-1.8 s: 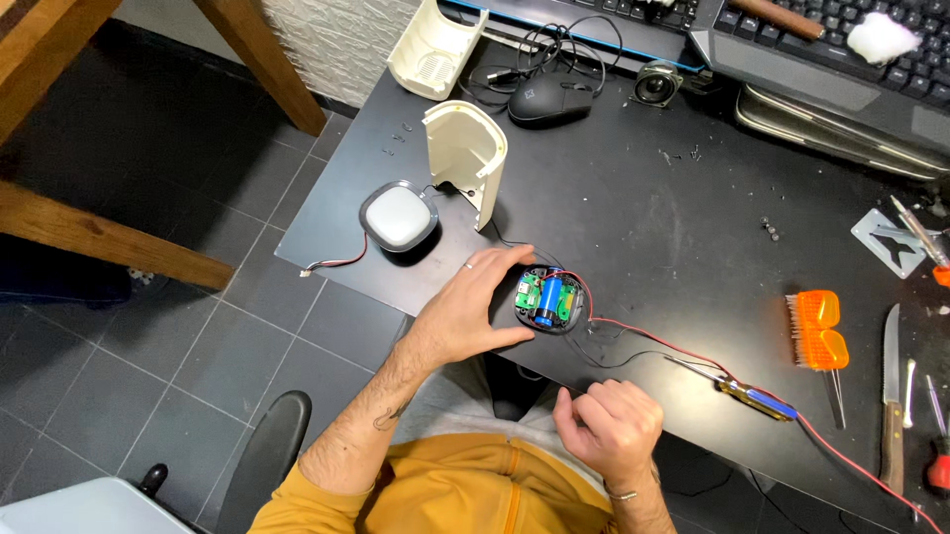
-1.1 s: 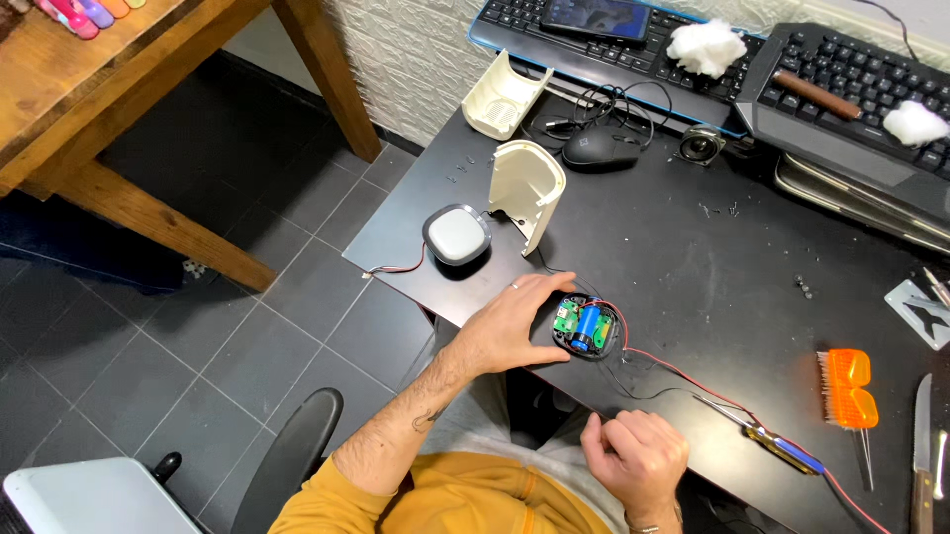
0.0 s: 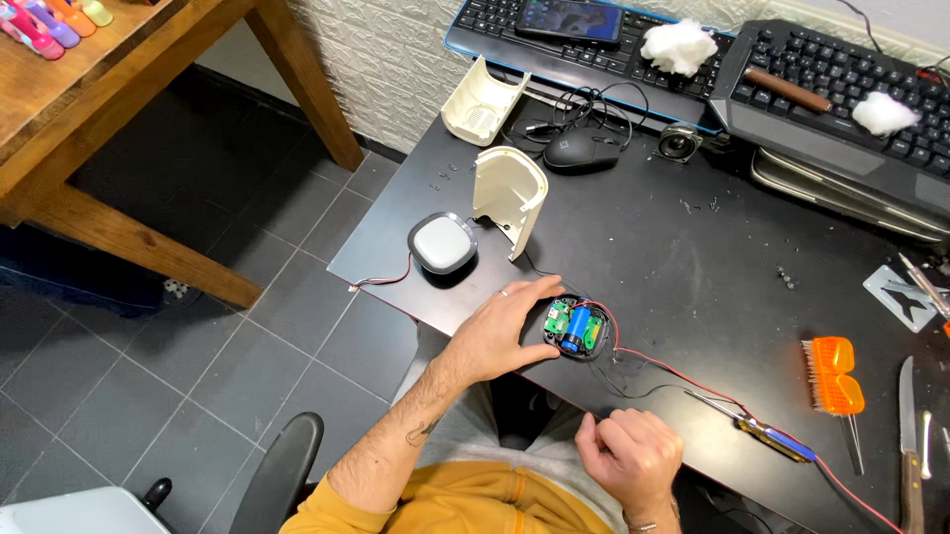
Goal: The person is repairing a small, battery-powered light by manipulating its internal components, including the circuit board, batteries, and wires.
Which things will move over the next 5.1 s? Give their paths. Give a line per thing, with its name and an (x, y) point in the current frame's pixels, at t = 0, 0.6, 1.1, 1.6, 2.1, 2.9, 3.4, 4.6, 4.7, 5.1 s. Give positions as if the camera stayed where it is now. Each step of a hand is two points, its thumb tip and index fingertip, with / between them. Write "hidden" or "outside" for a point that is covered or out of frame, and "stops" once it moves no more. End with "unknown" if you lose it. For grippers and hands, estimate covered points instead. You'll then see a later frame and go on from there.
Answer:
left hand: (558, 354)/(559, 280) (560, 357)/(559, 281) (560, 358)/(560, 282) (557, 356)/(559, 282) (546, 363)/(547, 289) (454, 285)/(403, 219) (462, 288)/(407, 216) (442, 296)/(421, 263) stops
right hand: (593, 411)/(611, 453) (593, 411)/(609, 454) (594, 415)/(611, 458) (594, 419)/(614, 463) (598, 429)/(623, 472) (662, 410)/(686, 456) (681, 214)/(693, 200) (594, 56)/outside stops

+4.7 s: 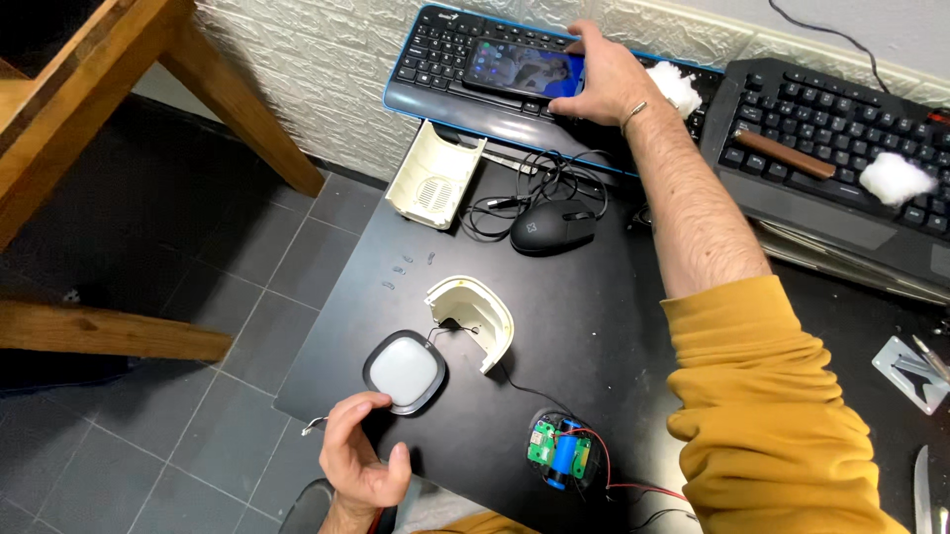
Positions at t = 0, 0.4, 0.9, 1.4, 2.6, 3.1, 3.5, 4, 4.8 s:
square white light module with grey rim: (404, 372) (404, 372) (404, 372) (404, 372) (404, 372) (404, 372) (404, 372) (408, 368) (424, 351)
left hand: (398, 441)/(368, 407) (402, 440)/(368, 404) (401, 436)/(368, 402) (398, 438)/(371, 402) (383, 450)/(353, 418) (390, 439)/(355, 403) (388, 441)/(357, 407) (428, 410)/(373, 330) (424, 400)/(404, 312)
right hand: (553, 110)/(571, 30) (551, 111)/(574, 29) (550, 112)/(572, 32) (566, 122)/(564, 58) (509, 405)/(436, 282) (486, 375)/(424, 277) (501, 365)/(451, 261) (501, 375)/(457, 265) (504, 396)/(473, 266)

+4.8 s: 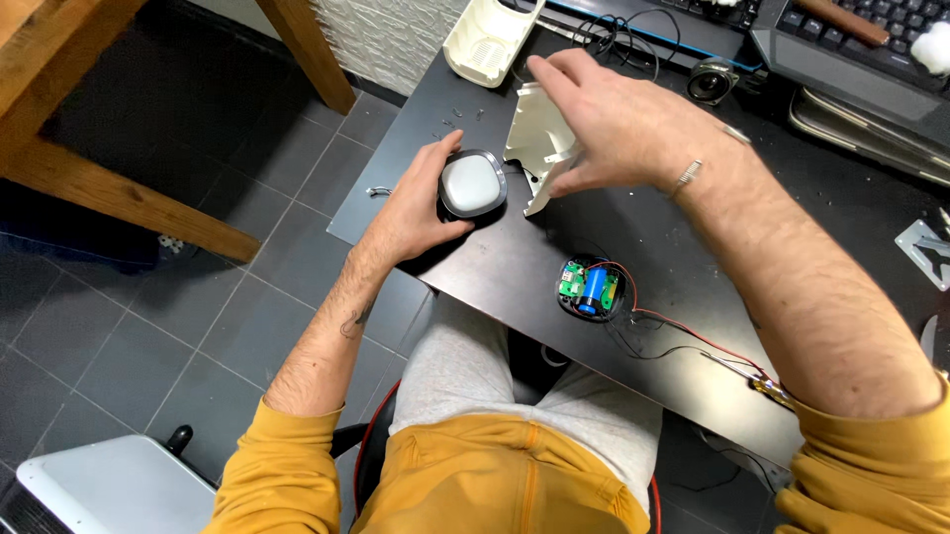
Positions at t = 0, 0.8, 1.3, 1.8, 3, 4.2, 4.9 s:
left hand: (470, 225)/(460, 134) (579, 329)/(588, 254) (597, 311)/(612, 287) (622, 293)/(624, 299) (644, 274)/(634, 280) (567, 275)/(574, 266) (573, 264)/(578, 264)
right hand: (553, 198)/(538, 65) (619, 366)/(620, 359) (653, 352)/(651, 353) (655, 330)/(650, 330) (652, 330)/(648, 326) (667, 340)/(658, 329) (667, 340)/(656, 331)

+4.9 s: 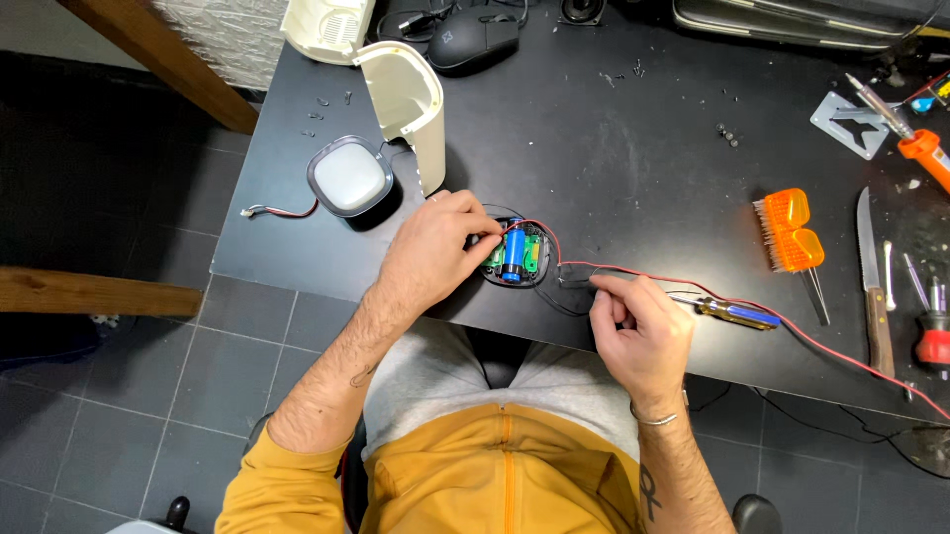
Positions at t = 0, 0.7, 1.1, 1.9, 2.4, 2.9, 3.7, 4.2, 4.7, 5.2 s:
left hand: (490, 237)/(496, 235) (495, 239)/(493, 239) (510, 323)/(527, 304) (502, 324)/(498, 321) (533, 286)/(513, 206) (520, 289)/(506, 201) (512, 280)/(504, 200) (516, 284)/(499, 201) (496, 267)/(475, 208) (482, 256)/(456, 255)
right hand: (607, 290)/(592, 284) (607, 292)/(594, 284) (618, 291)/(598, 286) (615, 291)/(601, 287) (618, 279)/(604, 273) (582, 263)/(575, 252) (560, 249)/(552, 249) (634, 287)/(636, 282) (703, 376)/(701, 387) (779, 422)/(759, 455)

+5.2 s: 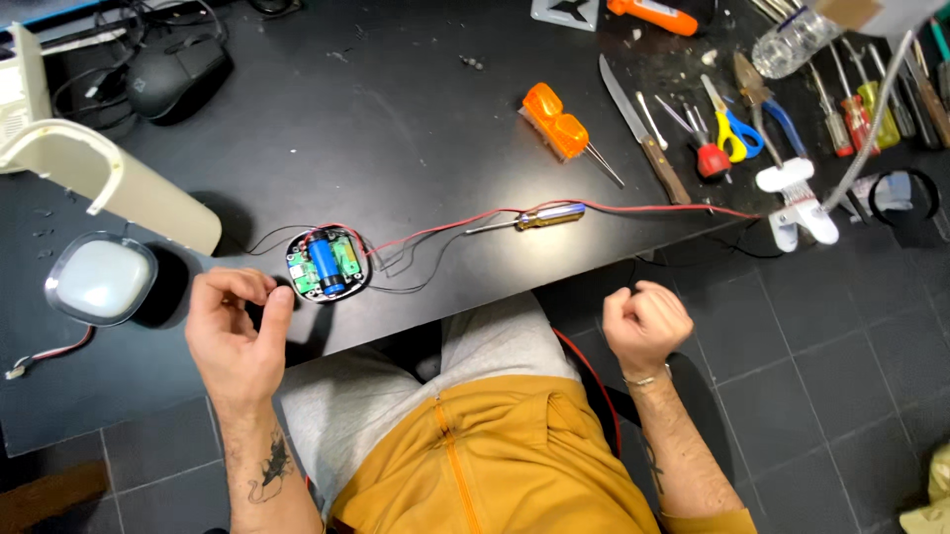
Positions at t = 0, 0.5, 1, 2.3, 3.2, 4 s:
left hand: (288, 285)/(259, 299) (263, 283)/(257, 272) (289, 297)/(259, 266) (345, 305)/(266, 239) (342, 290)/(284, 249) (344, 290)/(290, 249)
right hand: (628, 285)/(627, 320) (501, 248)/(516, 274) (409, 261)/(408, 268) (417, 267)/(429, 283) (402, 280)/(411, 290) (406, 283)/(404, 289)

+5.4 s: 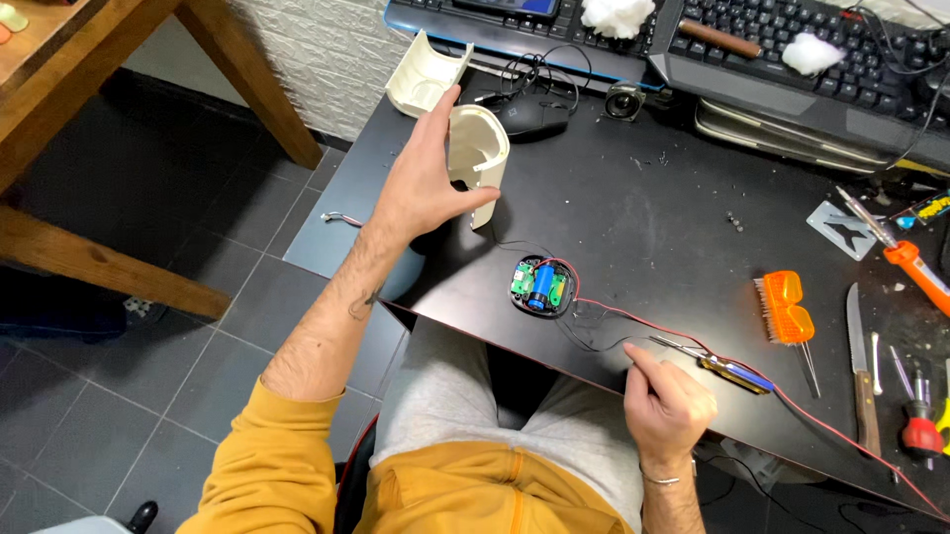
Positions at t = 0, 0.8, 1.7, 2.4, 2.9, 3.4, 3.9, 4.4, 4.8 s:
left hand: (497, 197)/(455, 91) (464, 203)/(459, 108) (457, 205)/(406, 120) (495, 303)/(453, 322) (497, 303)/(453, 324) (523, 299)/(500, 297) (537, 282)/(546, 270) (531, 277)/(533, 259) (545, 287)/(540, 255)
right hand: (652, 359)/(626, 349) (641, 353)/(616, 352) (639, 361)/(645, 350) (636, 324)/(637, 328) (715, 358)/(712, 363) (837, 419)/(835, 432) (764, 367)/(732, 378) (690, 334)/(677, 369) (667, 337)/(686, 393)

